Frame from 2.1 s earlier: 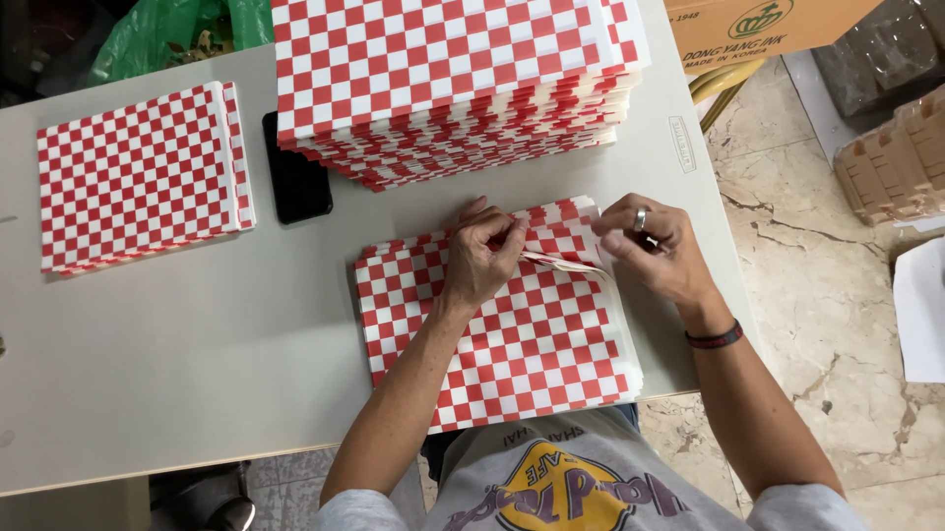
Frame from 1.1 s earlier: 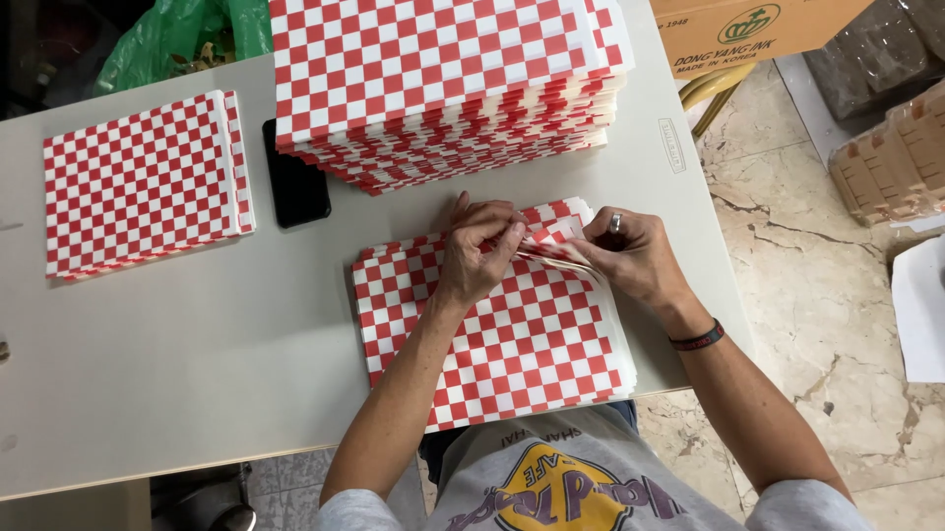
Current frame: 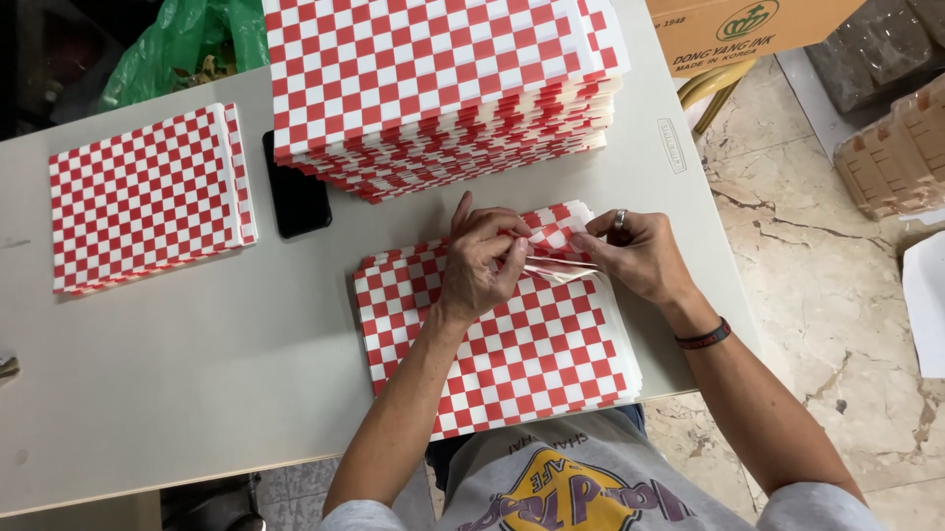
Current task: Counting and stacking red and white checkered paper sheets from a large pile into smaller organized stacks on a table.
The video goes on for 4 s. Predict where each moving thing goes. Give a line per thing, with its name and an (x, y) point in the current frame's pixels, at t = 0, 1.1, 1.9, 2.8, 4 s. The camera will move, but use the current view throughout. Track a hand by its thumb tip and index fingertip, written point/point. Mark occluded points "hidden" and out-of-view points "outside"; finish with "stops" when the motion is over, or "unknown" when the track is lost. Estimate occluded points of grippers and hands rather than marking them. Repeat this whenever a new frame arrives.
batch of red and white checkered paper sheets: (498, 336) (498, 333) (496, 333) (512, 315) (499, 330)
left hand: (527, 240)/(526, 261) (528, 247)/(523, 267) (524, 246)/(519, 266) (549, 241)/(562, 206) (540, 240)/(551, 215)
right hand: (574, 239)/(578, 239) (575, 242)/(580, 213) (574, 228)/(580, 226) (588, 227)/(576, 223) (590, 224)/(582, 225)

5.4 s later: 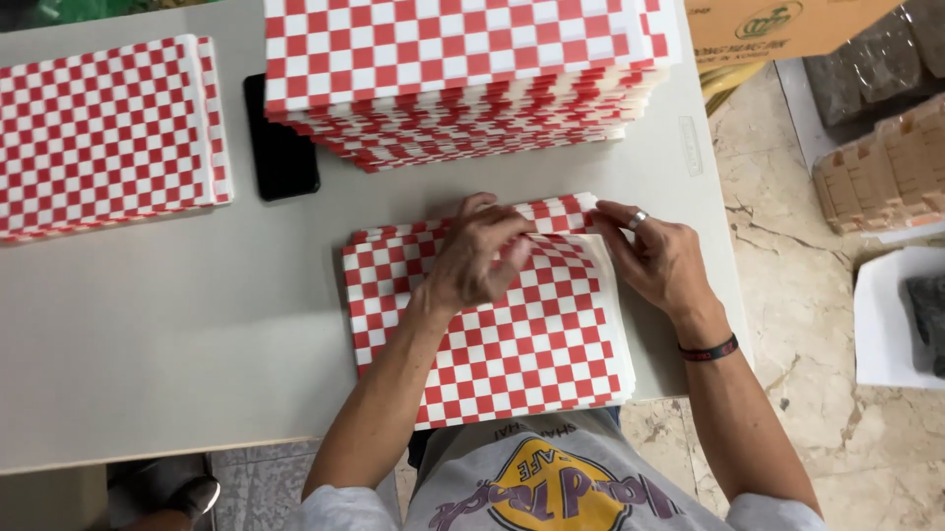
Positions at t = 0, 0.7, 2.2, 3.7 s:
batch of red and white checkered paper sheets: (484, 327) (502, 320) (489, 325) (522, 272)
left hand: (528, 248)/(534, 244) (531, 245)/(544, 225) (535, 239)/(534, 230) (359, 344)/(363, 300)
right hand: (599, 230)/(592, 206) (624, 238)/(597, 204) (585, 257)/(594, 246) (687, 262)/(677, 283)

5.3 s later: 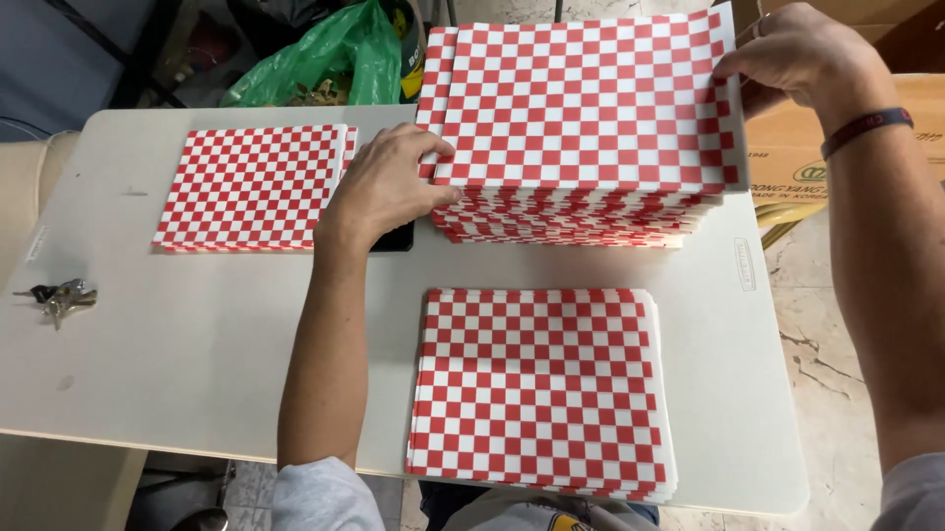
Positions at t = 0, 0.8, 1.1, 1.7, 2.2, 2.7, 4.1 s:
batch of red and white checkered paper sheets: (588, 103) (580, 158) stops
left hand: (458, 196)/(448, 153) (442, 215)/(441, 202) (455, 353)/(424, 308) (583, 328)/(585, 280) (595, 319)/(601, 295) (613, 317)/(611, 296) (588, 304)/(576, 333)
right hand: (720, 74)/(717, 75) (811, 96)/(801, 148) (647, 375)/(665, 370) (587, 516)/(589, 481) (593, 499)/(598, 463) (635, 345)/(624, 308) (675, 332)/(651, 296)

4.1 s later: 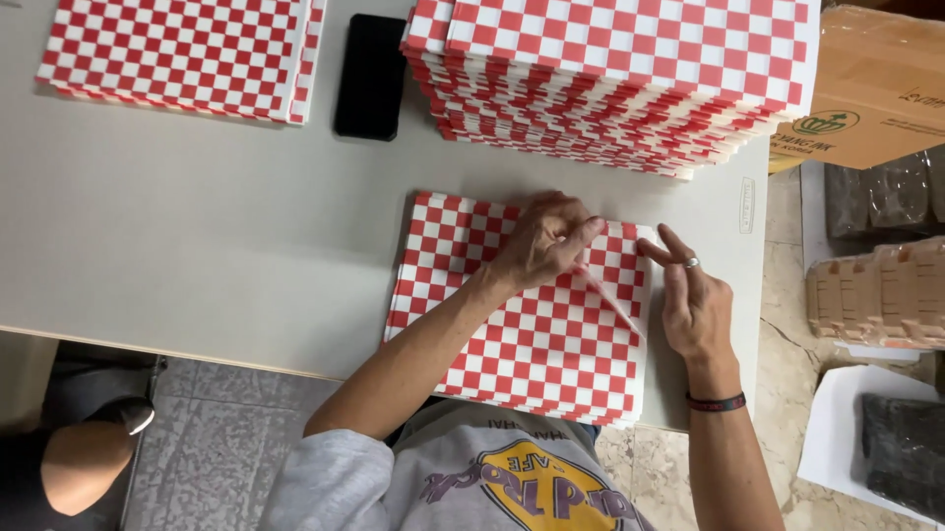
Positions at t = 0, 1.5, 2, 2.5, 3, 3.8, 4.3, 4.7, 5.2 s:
stack of red and white checkered paper sheets: (520, 305) (515, 321) (516, 324) (519, 326) (523, 324) (523, 323) (522, 324) (515, 318) (533, 321)
left hand: (603, 228)/(581, 258) (606, 244)/(605, 245) (608, 242)/(597, 250) (610, 243)/(606, 243) (610, 246)/(604, 246) (607, 243)/(603, 249) (608, 238)/(609, 237) (600, 234)/(581, 253) (602, 245)/(572, 259)
right hand: (682, 267)/(661, 227) (666, 222)/(650, 194) (679, 275)/(663, 239) (672, 286)/(658, 234) (682, 280)/(661, 238) (703, 255)/(678, 229) (702, 266)/(684, 232) (663, 277)/(648, 236) (651, 281)/(639, 234)

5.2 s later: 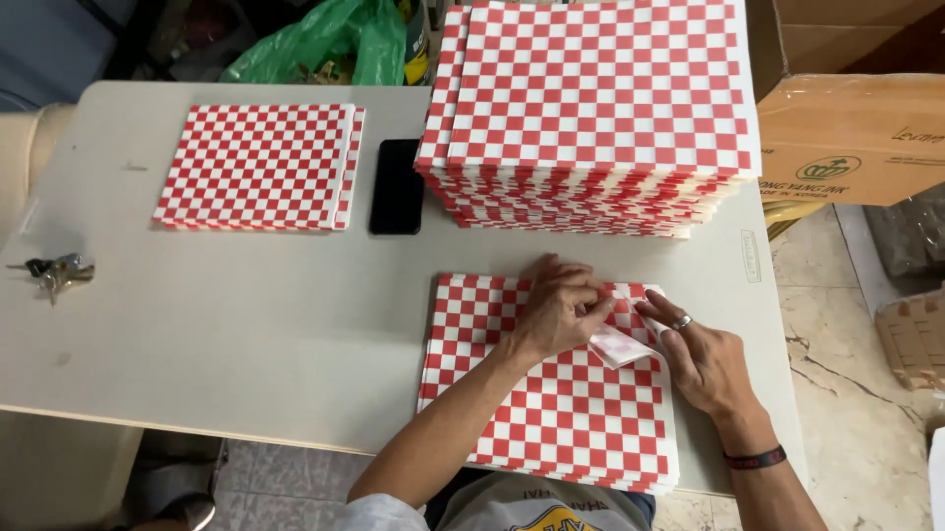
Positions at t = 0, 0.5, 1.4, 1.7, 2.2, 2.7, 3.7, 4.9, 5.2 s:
left hand: (613, 304)/(587, 319) (617, 300)/(601, 313) (617, 311)/(609, 298) (611, 300)/(594, 315) (620, 300)/(595, 316) (620, 297)/(592, 311) (615, 299)/(596, 309) (612, 302)/(588, 315) (614, 294)/(573, 320)
right hand: (666, 334)/(647, 290) (668, 328)/(650, 288) (691, 327)/(672, 285) (666, 333)/(647, 292) (671, 326)/(654, 288) (683, 322)/(668, 282) (682, 323)/(664, 282) (673, 326)/(650, 286) (679, 321)/(660, 290)

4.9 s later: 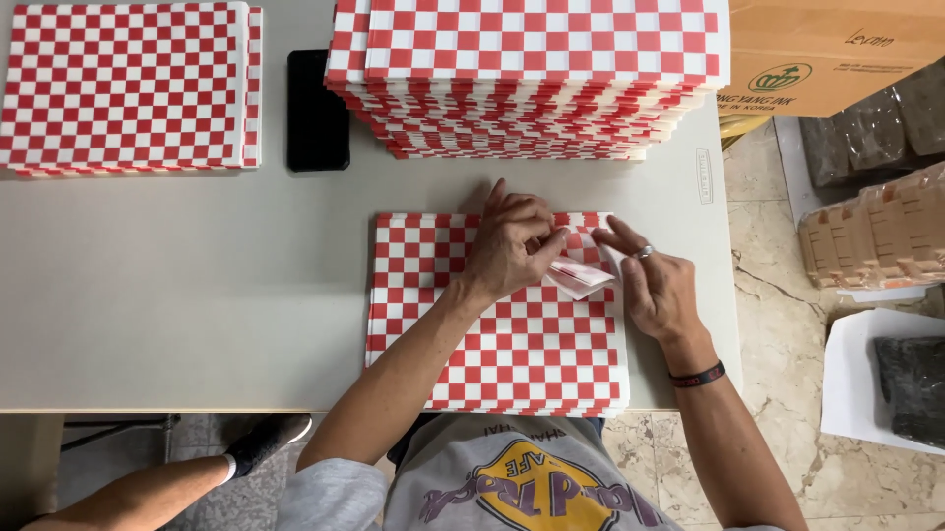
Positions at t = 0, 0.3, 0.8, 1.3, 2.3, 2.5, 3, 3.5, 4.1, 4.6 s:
stack of red and white checkered paper sheets: (496, 310) (498, 320) (503, 309) (506, 317) (515, 313) stops
left hand: (565, 235)/(541, 250) (567, 228)/(524, 258) (574, 234)/(572, 236) (559, 230)/(566, 235) (571, 235)/(553, 249) (576, 237)/(552, 242) (575, 236)/(552, 246) stops
right hand: (628, 258)/(605, 216) (633, 252)/(615, 219) (645, 245)/(625, 216) (645, 246)/(626, 219) (634, 264)/(614, 223) (658, 258)/(641, 212) (657, 260)/(642, 212) (659, 256)/(643, 211) (654, 260)/(637, 213) (643, 272)/(622, 225)

